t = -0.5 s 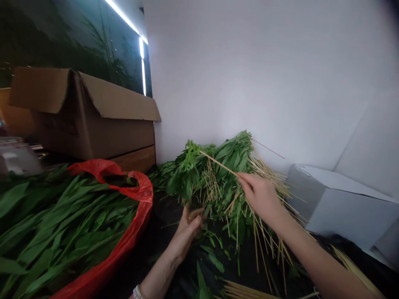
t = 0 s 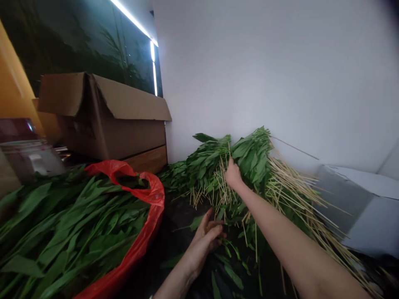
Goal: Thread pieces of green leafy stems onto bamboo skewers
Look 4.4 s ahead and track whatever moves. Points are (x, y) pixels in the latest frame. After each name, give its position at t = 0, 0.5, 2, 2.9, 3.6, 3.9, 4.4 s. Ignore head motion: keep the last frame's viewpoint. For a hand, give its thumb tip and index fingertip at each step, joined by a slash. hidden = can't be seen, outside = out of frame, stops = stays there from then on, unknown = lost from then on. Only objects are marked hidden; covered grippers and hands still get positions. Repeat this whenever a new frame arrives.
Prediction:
thin bamboo skewer: outside outside outside outside outside (292, 287) (292, 290)
stem piece with one long narrow leaf: hidden hidden (208, 224) (213, 229) (205, 227) (204, 227) (205, 236)
left hand: (220, 224)/(212, 209) (220, 223)/(216, 211) (222, 226)/(226, 221) (229, 238)/(233, 233) (230, 232)/(230, 225) (230, 231)/(229, 224) (233, 237)/(231, 230)
right hand: (222, 169)/(225, 164) (217, 183)/(220, 177) (270, 282)/(262, 282) outside (308, 295)/(291, 288) (259, 258)/(246, 241) (260, 263)/(247, 247)

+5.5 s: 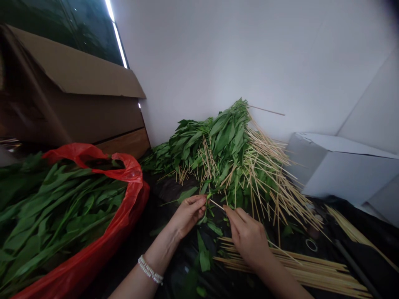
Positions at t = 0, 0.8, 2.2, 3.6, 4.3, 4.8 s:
stem piece with one long narrow leaf: (187, 206) (189, 208) (235, 246) (228, 248) stops
stem sprig with several broad leaves: (188, 194) (188, 194) (186, 198) (201, 225) (199, 231) (200, 228)
right hand: (233, 217)/(223, 207) (231, 217)/(223, 208) (239, 215)/(233, 214) (233, 215)/(226, 214) stops

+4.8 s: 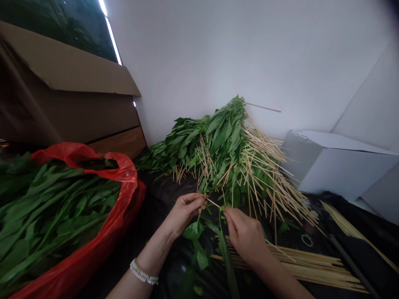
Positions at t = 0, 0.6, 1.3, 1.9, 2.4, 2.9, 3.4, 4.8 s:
stem sprig with several broad leaves: (196, 227) (196, 227) (196, 227) (196, 229) (196, 231) (196, 233) (203, 238) (203, 238)
left hand: (206, 200)/(207, 197) (207, 201)/(207, 199) (207, 201)/(207, 199) (211, 203)/(208, 204) (208, 203)/(206, 201) (209, 206)/(206, 204) (208, 201)/(212, 206) (206, 203)/(205, 196)
right hand: (229, 215)/(222, 213) (229, 214)/(222, 212) (230, 214)/(222, 212) (230, 218)/(221, 213) (227, 217)/(219, 215) (228, 219)/(219, 218) (226, 218)/(219, 222) (223, 216)/(222, 227)

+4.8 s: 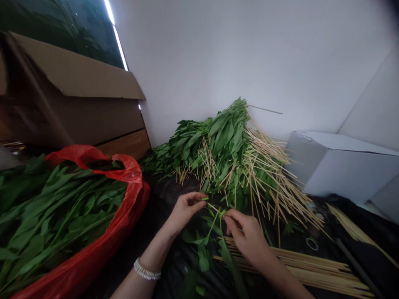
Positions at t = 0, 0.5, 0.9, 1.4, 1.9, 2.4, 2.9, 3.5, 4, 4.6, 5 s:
thin bamboo skewer: (247, 232) (247, 232) (247, 232) (247, 233) (245, 234) (244, 235) (230, 249) (236, 239) (243, 232) stops
stem piece with one long narrow leaf: (226, 251) (226, 249) (225, 250) (224, 249) (224, 250) (223, 252) (221, 255) (220, 259) (222, 249) stops
stem sprig with several broad leaves: (205, 238) (206, 236) (206, 237) (206, 237) (205, 237) (204, 239) (196, 258) (201, 251) (203, 237) stops
short green stem piece: (204, 199) (206, 198) (208, 198) (208, 198) (209, 199) (215, 208) (199, 243) (205, 222) (215, 207) stops
stem piece with a small leaf: hidden hidden hidden hidden hidden hidden (202, 208) (202, 202) (203, 211) (202, 216) (202, 216)
left hand: (208, 204)/(208, 197) (207, 199)/(211, 201) (209, 200)/(212, 203) (210, 201)/(210, 202) (210, 202)/(209, 199) (215, 210)/(214, 210) (209, 210)/(216, 208) (204, 201)/(206, 196) (207, 199)/(206, 194) stops
right hand: (226, 217)/(225, 228) (229, 217)/(221, 217) (229, 218)/(219, 215) (229, 219)/(219, 217) (228, 219)/(218, 218) (227, 221)/(217, 220) (216, 249)/(218, 259) (218, 231)/(213, 236) (227, 220)/(217, 215) stops

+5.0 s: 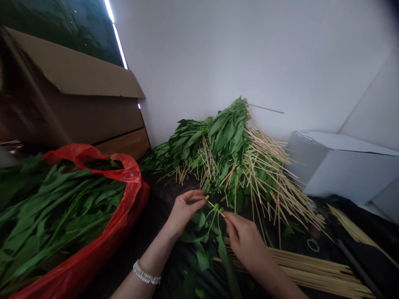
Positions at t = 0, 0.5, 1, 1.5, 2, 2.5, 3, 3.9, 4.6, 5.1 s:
thin bamboo skewer: (244, 233) (244, 234) (243, 235) (237, 241) (230, 250) (239, 238) (244, 234) stops
stem piece with one long narrow leaf: (223, 250) (222, 250) (221, 252) (221, 262) (220, 260) (219, 258) (223, 251) (222, 250) (223, 252) (225, 256)
stem sprig with several broad leaves: (203, 238) (203, 238) (202, 240) (199, 252) (197, 259) (198, 246) (203, 238) (203, 237) (203, 239) (204, 241)
short green stem piece: (216, 207) (215, 207) (215, 208) (205, 224) (198, 243) (207, 216) (215, 207) (215, 206) (215, 207) hidden
stem piece with a small leaf: (202, 217) (201, 215) (203, 218) (196, 232) (191, 251) (195, 226) (203, 219) (203, 219) (204, 220) (205, 222)
short green stem piece: hidden hidden hidden hidden hidden (190, 184) (206, 196) (205, 197) (208, 199) (212, 204)
left hand: (208, 201)/(205, 193) (207, 197)/(207, 194) (210, 202)/(210, 206) (201, 191)/(208, 196) (210, 212)/(215, 207) (194, 189)/(193, 184) (206, 201)/(206, 196) (206, 200)/(205, 197) (209, 202)/(206, 200) (213, 209)/(211, 205)
right hand: (228, 220)/(218, 215) (227, 220)/(218, 215) (227, 223)/(217, 217) (221, 234)/(213, 238) (216, 249)/(216, 258) (221, 229)/(213, 231) (227, 219)/(218, 219) (228, 219)/(218, 219) (228, 220)/(218, 219) (228, 222)/(220, 219)

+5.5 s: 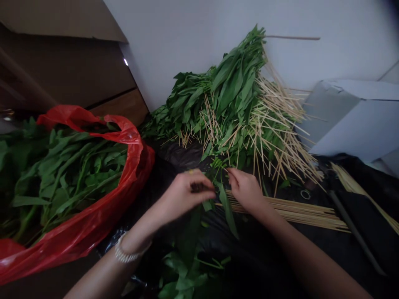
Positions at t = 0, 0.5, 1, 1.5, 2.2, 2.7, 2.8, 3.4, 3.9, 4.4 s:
thin bamboo skewer: (244, 183) (245, 184) (245, 183) (243, 183) (240, 186) (236, 186) (237, 186) (234, 188) stops
stem sprig with several broad leaves: (206, 198) (205, 189) (207, 193) (205, 188) (203, 191) (201, 193) stops
short green stem piece: (216, 162) (216, 161) (217, 159) (217, 161) (211, 165) (207, 167) (207, 167) (204, 171) stops
thin stem with an oval leaf: (192, 262) (191, 291) (183, 224) (179, 195) (188, 182) (188, 181) (188, 180) (187, 178) (187, 180) (189, 182)
left hand: (216, 196)/(215, 191) (225, 272)/(228, 270) (203, 197)/(217, 195) (172, 172)/(180, 171) (191, 169)/(192, 169) (195, 165)/(193, 165) (195, 164)/(194, 165) (197, 167)/(196, 165) (197, 168)/(196, 167) (198, 167)/(197, 169)
right hand: (230, 175)/(223, 172) (230, 175)/(223, 172) (231, 174)/(225, 173) (231, 173)/(225, 172) (226, 177)/(219, 175) (224, 178)/(216, 177) (224, 179)/(216, 177) (221, 182)/(211, 179) (221, 183)/(210, 181) (220, 181)/(210, 183)

